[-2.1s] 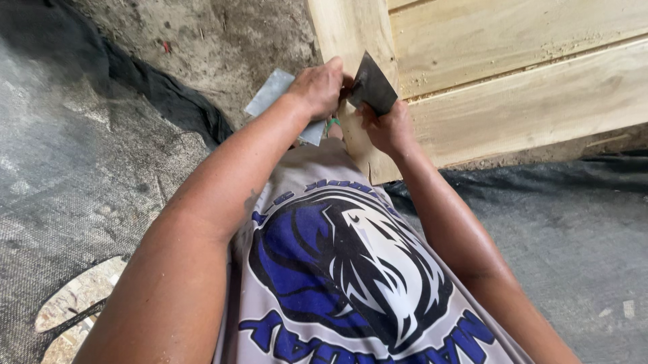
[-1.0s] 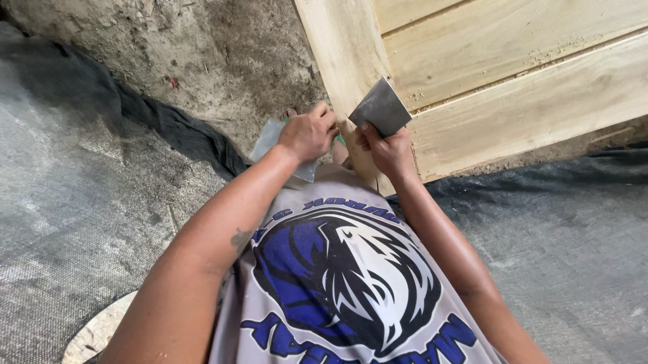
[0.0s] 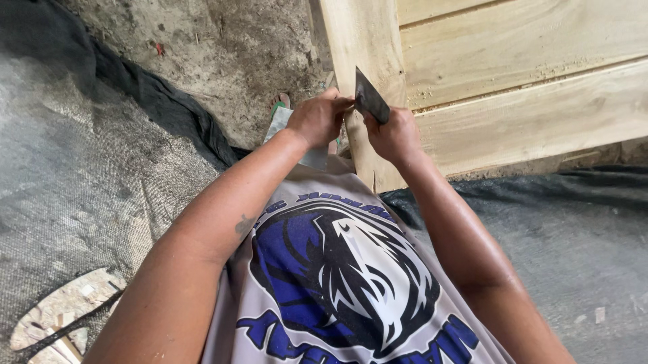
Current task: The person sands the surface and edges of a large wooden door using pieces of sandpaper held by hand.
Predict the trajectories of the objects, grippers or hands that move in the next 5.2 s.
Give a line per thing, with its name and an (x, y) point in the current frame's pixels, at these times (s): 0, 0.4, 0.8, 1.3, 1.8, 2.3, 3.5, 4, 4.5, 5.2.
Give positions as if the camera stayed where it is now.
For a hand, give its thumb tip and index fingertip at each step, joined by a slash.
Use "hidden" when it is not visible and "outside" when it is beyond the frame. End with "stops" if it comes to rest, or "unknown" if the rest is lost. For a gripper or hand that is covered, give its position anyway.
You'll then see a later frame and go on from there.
small square metal scraper: (370, 97) (376, 112) (378, 124) (356, 158) (349, 162) (349, 156) (347, 143) (338, 135) (346, 144) (345, 140)
wide gray metal scraper: (287, 129) (309, 143) (293, 131) (303, 157) (306, 163) (303, 157) hidden hidden (292, 145) (288, 139)
left hand: (344, 112)/(356, 106) (359, 108)/(365, 106) (358, 117)/(367, 117) (353, 121)/(349, 143) (359, 135)/(348, 149) (354, 132)/(343, 141) (351, 124)/(346, 136) (342, 111)/(331, 123) (353, 122)/(347, 133) (349, 117)/(348, 129)
right hand: (367, 115)/(377, 123) (366, 127)/(370, 131) (369, 139)/(371, 142) (369, 158)/(373, 134) (367, 161)/(371, 137) (368, 153)/(371, 130) (364, 145)/(370, 124) (357, 133)/(362, 110) (366, 145)/(371, 121) (365, 138)/(367, 115)

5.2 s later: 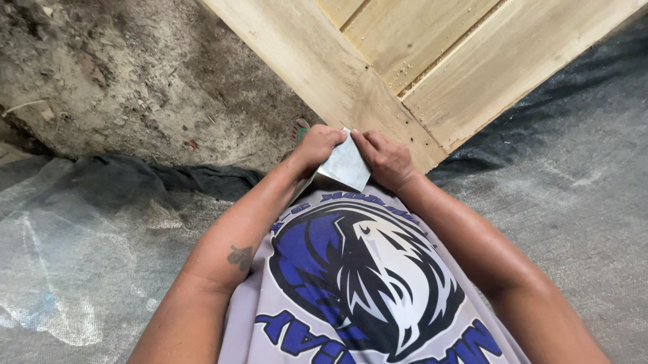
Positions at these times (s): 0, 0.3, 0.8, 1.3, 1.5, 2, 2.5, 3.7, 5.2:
small square metal scraper: (346, 164) (340, 163) (387, 68) (397, 92) (374, 101) (360, 103) (395, 79) (307, 40) outside
wide gray metal scraper: (303, 185) (298, 180) (298, 135) (277, 154) (281, 147) (289, 172) (285, 170) (177, 200) outside
left hand: (344, 135)/(350, 144) (342, 133)/(345, 142) (332, 66)/(349, 77) (345, 137)/(340, 134) (344, 136)/(341, 130) (341, 137)/(338, 121) (342, 143)/(340, 125) (180, 155)/(185, 166) outside
right hand: (364, 151)/(352, 131) (360, 148)/(351, 129) (387, 88)/(383, 79) (381, 112)/(382, 119) (369, 124)/(371, 131) (359, 125)/(359, 120) (374, 106)/(371, 119) (293, 59)/(296, 64) outside

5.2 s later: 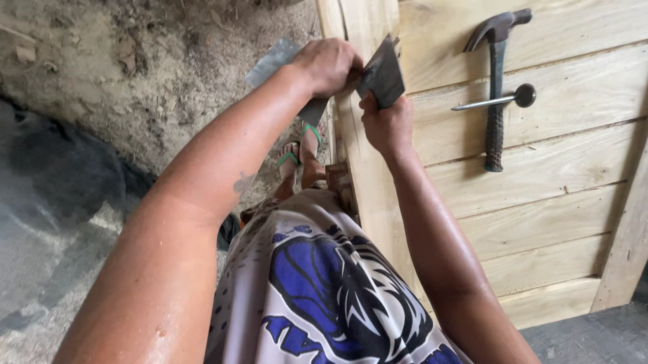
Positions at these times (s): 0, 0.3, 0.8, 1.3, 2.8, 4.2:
small square metal scraper: (382, 74) (387, 79) (390, 89) (391, 110) (347, 123) (417, 80)
wide gray metal scraper: (281, 73) (282, 71) (306, 105) (296, 88) (294, 149) (314, 69)
left hand: (349, 70)/(359, 75) (350, 68)/(353, 85) (363, 89)/(369, 83) (365, 106)/(373, 105) (342, 80)/(338, 112) (410, 29)/(379, 70)
right hand: (367, 92)/(367, 96) (369, 102)/(366, 104) (372, 105)/(369, 98) (373, 122)/(371, 122) (353, 132)/(361, 101) (405, 96)/(418, 72)

